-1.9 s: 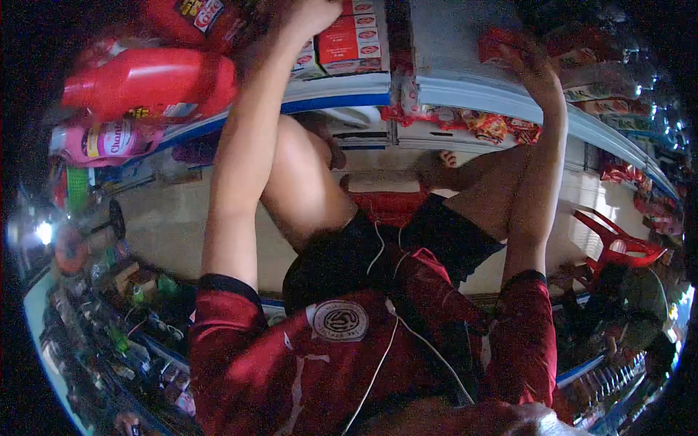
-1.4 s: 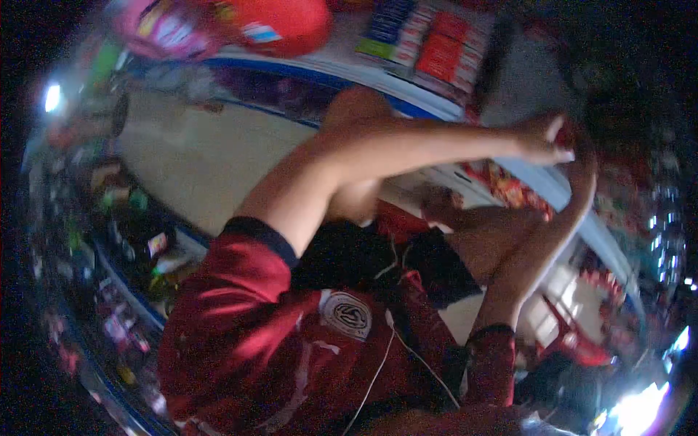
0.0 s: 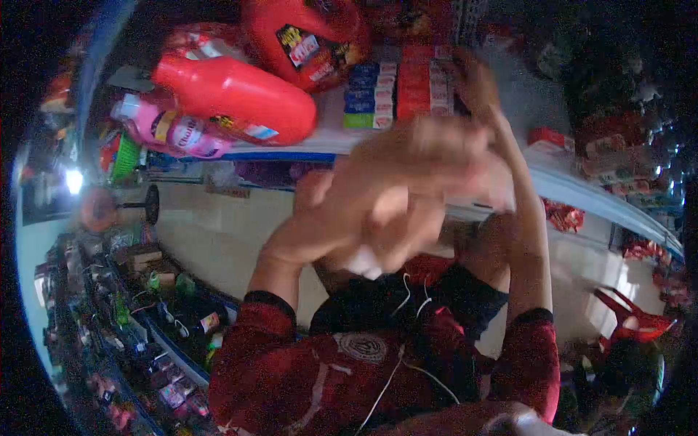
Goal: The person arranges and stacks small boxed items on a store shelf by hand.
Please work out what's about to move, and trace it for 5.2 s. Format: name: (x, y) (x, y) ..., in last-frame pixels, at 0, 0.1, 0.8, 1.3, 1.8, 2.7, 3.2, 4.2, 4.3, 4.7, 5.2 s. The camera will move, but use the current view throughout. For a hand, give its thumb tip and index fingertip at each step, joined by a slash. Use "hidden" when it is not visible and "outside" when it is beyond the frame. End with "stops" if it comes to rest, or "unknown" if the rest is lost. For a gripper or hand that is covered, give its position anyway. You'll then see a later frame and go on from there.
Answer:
red soap box: (551, 143) (551, 143) (551, 143) (549, 144) (548, 144) (416, 39) (424, 48) (423, 52) (435, 50) (486, 46) (534, 123)
left hand: (454, 180)/(474, 144) (444, 236)/(467, 197) (444, 315)/(455, 297) (551, 211)/(597, 185) (527, 166)/(533, 122) (427, 52)/(391, 25) (430, 61)/(406, 34) (435, 58)/(418, 26) (434, 56)/(420, 24) (499, 89)/(490, 49) (527, 146)/(526, 102)
right hand: (446, 66)/(448, 52) (448, 65)/(448, 51) (458, 71)/(460, 50) (566, 109)/(581, 93) (550, 149)/(556, 132) (445, 44)/(441, 30) (447, 48)/(441, 42) (437, 75)/(431, 58) (439, 70)/(434, 55) (499, 65)/(501, 46) (555, 119)/(551, 99)

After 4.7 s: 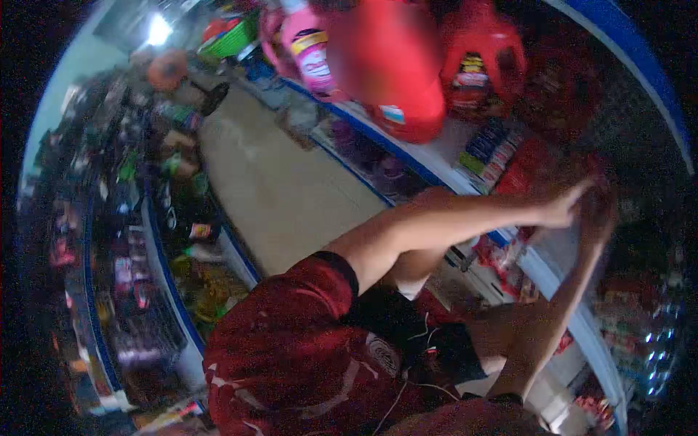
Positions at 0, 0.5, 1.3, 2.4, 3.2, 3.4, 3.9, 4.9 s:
red soap box: (592, 178) (583, 252) (584, 264) (590, 280) stops
red soap box: hidden hidden hidden (539, 149) (613, 227) (612, 265) (598, 272) (596, 268)
left hand: (580, 213)/(594, 182) (571, 265)/(590, 234) (564, 194)/(581, 178) (528, 143)/(535, 116) (589, 236)/(603, 205) (591, 278)/(610, 250) (583, 270)/(597, 257) (587, 277)/(599, 259)
right hand: (589, 195)/(599, 182) (598, 259)/(604, 242) (567, 263)/(576, 252) (569, 235)/(589, 221) (598, 239)/(626, 228) (604, 271)/(631, 260) (600, 279)/(613, 269) (597, 278)/(607, 268)

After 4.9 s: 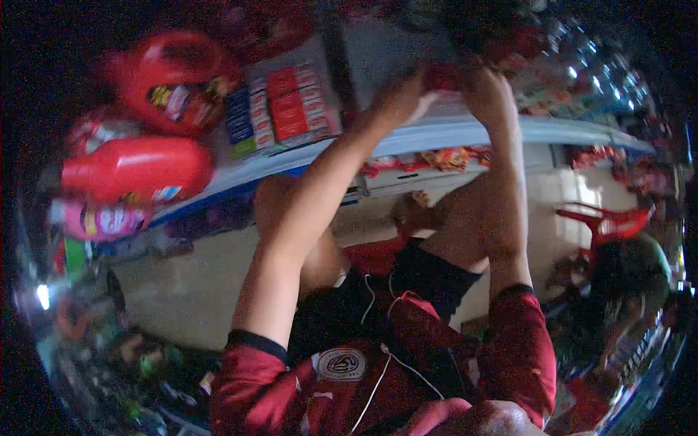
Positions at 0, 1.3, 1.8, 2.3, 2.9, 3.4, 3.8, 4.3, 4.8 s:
red soap box: (289, 74) (392, 31) (450, 71) (440, 66) stops
red soap box: (291, 85) (291, 85) (291, 85) (291, 85) (283, 85) (354, 26) (445, 35) (446, 62) (437, 58)
left hand: (444, 94)/(438, 68) (386, 58)/(366, 29) (451, 92)/(450, 68) (391, 79)/(380, 51) (292, 86)/(277, 81) (359, 52)/(343, 30) (436, 66)/(422, 35) (446, 88)/(442, 61) (359, 111)/(354, 93)
right hand: (457, 82)/(457, 64) (400, 66)/(408, 38) (449, 84)/(451, 64) (437, 76)/(440, 56) (301, 104)/(301, 84) (365, 50)/(374, 24) (437, 48)/(453, 29) (436, 69)/(442, 58) (373, 81)/(371, 49)

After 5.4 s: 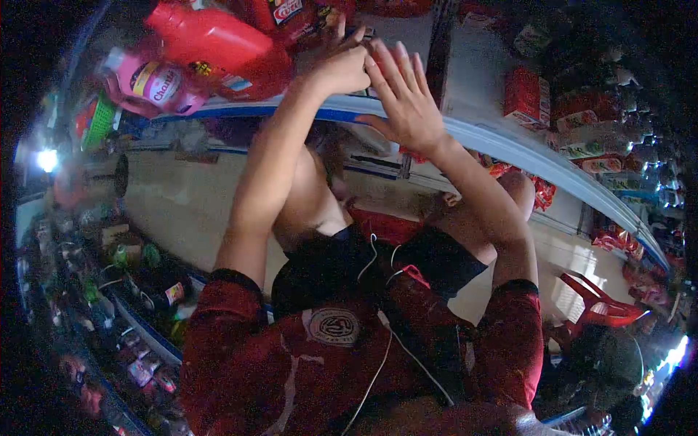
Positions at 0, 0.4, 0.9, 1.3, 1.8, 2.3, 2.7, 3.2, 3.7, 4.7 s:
red soap box: (398, 56) (403, 54) (463, 54) (537, 82) (535, 77) (526, 76) stops
red soap box: (389, 69) (389, 69) (389, 69) (389, 69) (389, 69) (389, 69) (389, 69) (389, 69) (414, 60) (537, 65)
left hand: (369, 72)/(377, 44) (398, 63)/(392, 38) (462, 66)/(477, 44) (531, 108)/(534, 74) (536, 102)/(535, 75) (529, 101)/(526, 79) (486, 82)/(485, 48) (385, 65)/(379, 51) (408, 51)/(404, 39) (533, 86)/(523, 50)
right hand: (360, 117)/(366, 59) (397, 82)/(414, 45) (467, 78)/(472, 58) (551, 84)/(556, 67) (536, 82)/(542, 65) (524, 78)/(529, 72) (523, 83)/(533, 79) (525, 86)/(527, 73) (421, 68)/(427, 46) (544, 70)/(551, 53)

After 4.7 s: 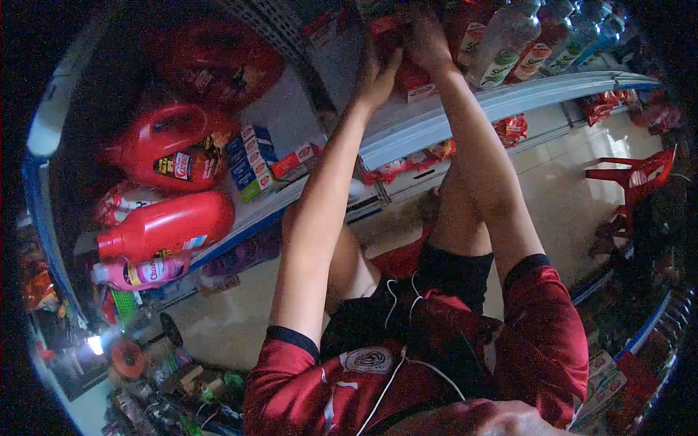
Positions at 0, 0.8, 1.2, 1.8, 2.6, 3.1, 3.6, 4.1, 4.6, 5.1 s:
red soap box: (389, 31) (390, 38) hidden hidden hidden (367, 49) stops
red soap box: (296, 162) (296, 162) (296, 162) (298, 159) (366, 105) stops
blue soap box: (240, 140) (240, 140) (240, 140) (240, 140) (240, 140) (240, 140) (240, 120) (330, 79) (357, 86) (355, 91)
left hand: (404, 53)/(372, 27) (373, 68)/(355, 53) (283, 142)/(272, 124) (299, 159)/(294, 142) (352, 118)/(346, 94) (236, 144)/(216, 132) (243, 133)/(225, 122) (315, 93)/(300, 79) (357, 93)/(347, 82) (305, 102)/(287, 85)
right hand: (403, 25)/(393, 5) (398, 41)/(399, 33) (397, 31)/(399, 19) (311, 151)/(295, 137) (385, 104)/(368, 88) (280, 124)/(269, 98) (250, 156)/(244, 121) (366, 79)/(357, 54) (388, 88)/(382, 76) (366, 89)/(353, 70)

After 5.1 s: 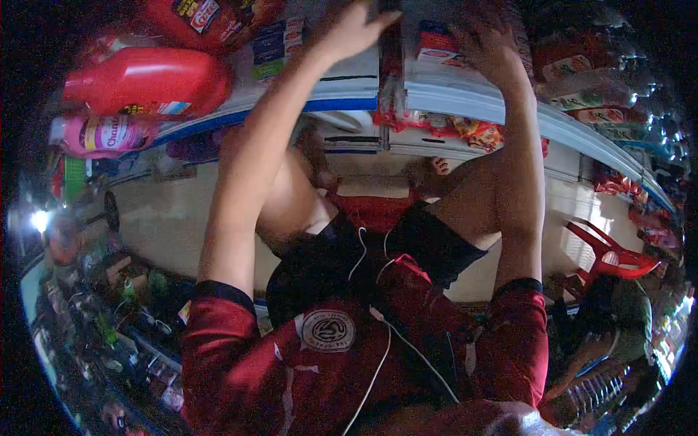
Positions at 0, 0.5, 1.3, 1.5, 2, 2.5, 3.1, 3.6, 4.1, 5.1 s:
blue soap box: (278, 29) (286, 26) (447, 7) (454, 16) (448, 18) stops
blue soap box: (277, 43) (277, 43) (277, 43) (277, 43) (277, 43) (277, 39) (373, 14) (449, 11) stops
blue soap box: (273, 56) (273, 56) (273, 56) (273, 56) (273, 56) (273, 56) (273, 56) (273, 56) (273, 56) (330, 9)
left hand: (392, 9)/outside (276, 24)/(270, 13) outside (438, 9)/outside outside (276, 31)/(270, 21) outside (428, 2)/outside outside (329, 23)/(333, 2)
right hand: (455, 36)/(454, 13) (292, 54)/(300, 15) (475, 11)/outside (481, 18)/(488, 9) (467, 26)/(469, 25) (304, 72)/(292, 32) outside (474, 10)/outside (469, 16)/(465, 9) (362, 32)/(354, 15)

